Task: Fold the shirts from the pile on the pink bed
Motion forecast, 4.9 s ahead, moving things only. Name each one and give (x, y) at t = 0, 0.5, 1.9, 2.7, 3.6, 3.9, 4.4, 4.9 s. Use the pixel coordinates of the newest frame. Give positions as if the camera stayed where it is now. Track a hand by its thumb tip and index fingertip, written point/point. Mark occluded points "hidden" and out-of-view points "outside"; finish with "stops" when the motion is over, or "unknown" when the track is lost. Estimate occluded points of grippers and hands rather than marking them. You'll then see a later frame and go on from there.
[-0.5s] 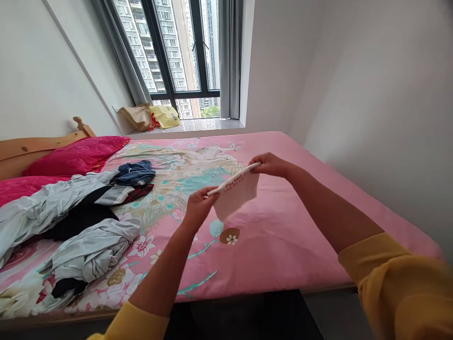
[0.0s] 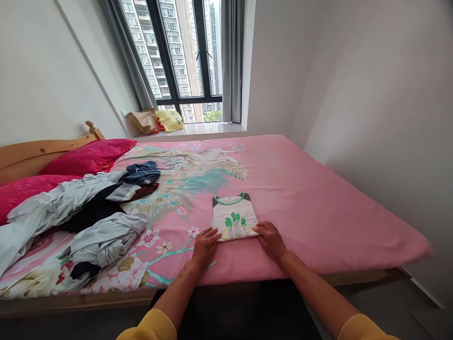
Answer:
cream shirt with green collar and vegetable print: (234, 217) (236, 246) (236, 242) stops
left hand: (216, 239)/(222, 235) (213, 281)/(223, 271) (223, 235)/(222, 225) (234, 253)/(235, 236) (221, 236)/(216, 224) (211, 229)/(205, 219) (206, 267)/(202, 252) (221, 290)/(219, 264)
right hand: (260, 233)/(253, 229) (271, 268)/(260, 262) (241, 231)/(243, 219) (244, 248)/(243, 232) (249, 230)/(253, 218) (255, 225)/(259, 216) (276, 265)/(278, 249) (255, 290)/(251, 264)

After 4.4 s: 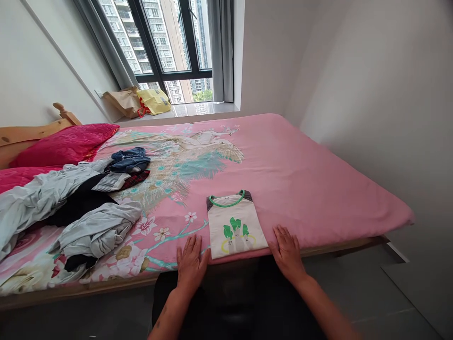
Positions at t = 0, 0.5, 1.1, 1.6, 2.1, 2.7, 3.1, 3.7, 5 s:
cream shirt with green collar and vegetable print: (234, 225) (234, 225) (234, 225) (236, 226) (332, 248) (336, 175) (322, 191) (317, 190) (317, 190)
left hand: (205, 249)/(200, 236) (221, 269)/(217, 246) (216, 253)/(216, 254) (224, 243)/(222, 239) (310, 255)/(308, 254) (347, 187)/(340, 186) unknown
right hand: (273, 242)/(275, 228) (253, 266)/(249, 243) (259, 249)/(255, 247) (256, 233)/(256, 236) (379, 235)/(360, 236) (385, 180)/(378, 180) (371, 193)/(367, 197) (348, 183)/(341, 178) (246, 265)/(242, 250)

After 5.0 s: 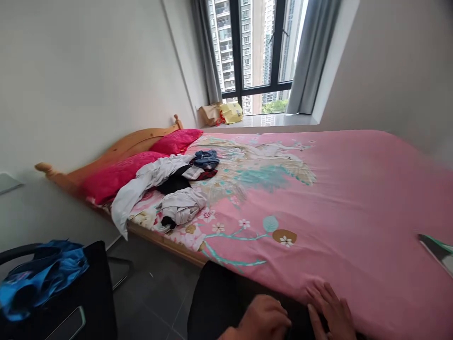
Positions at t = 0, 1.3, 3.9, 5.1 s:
light grey long-sleeved shirt: (182, 205) (161, 145) (296, 287) outside
left hand: (270, 310)/(280, 309) (143, 116)/(153, 125) (251, 265)/(251, 253) outside
right hand: (301, 303)/(298, 283) (282, 279)/(283, 261) outside/(324, 327) outside

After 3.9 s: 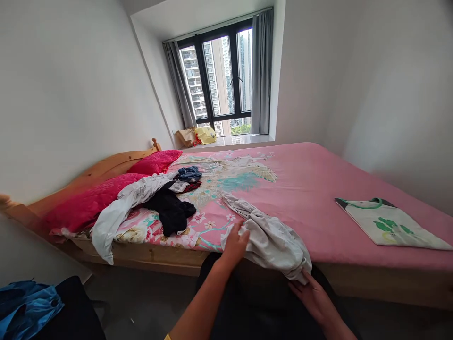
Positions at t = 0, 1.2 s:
light grey long-sleeved shirt: (273, 242) (274, 272)
left hand: (241, 233)/(239, 228) (254, 295)/(251, 266)
right hand: (303, 268)/(294, 266) (297, 264)/(288, 257)

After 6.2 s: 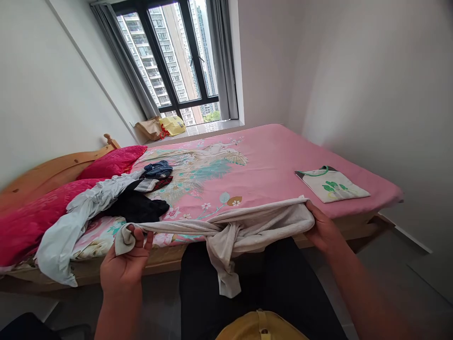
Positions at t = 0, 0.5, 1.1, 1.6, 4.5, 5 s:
light grey long-sleeved shirt: (237, 231) (232, 277) (191, 295) (210, 293) (286, 264) (244, 259)
left hand: (123, 238)/(127, 228) (216, 251)/(231, 267) (144, 291)/(178, 270) (175, 269)/(192, 258) outside (216, 240)/(227, 231)
right hand: (305, 201)/(297, 200) outside/(201, 327) (232, 308)/(221, 280) (250, 300)/(236, 299) unknown

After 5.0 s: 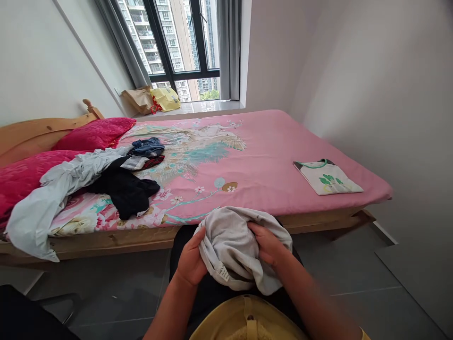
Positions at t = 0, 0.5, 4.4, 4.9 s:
light grey long-sleeved shirt: (237, 247) (230, 250) (236, 241) (223, 243)
left hand: (209, 227)/(221, 218) (188, 239)/(204, 231) (188, 232)/(204, 222) (171, 220)/(199, 211)
right hand: (242, 222)/(235, 223) (266, 216)/(260, 209) (255, 217)/(247, 211) unknown

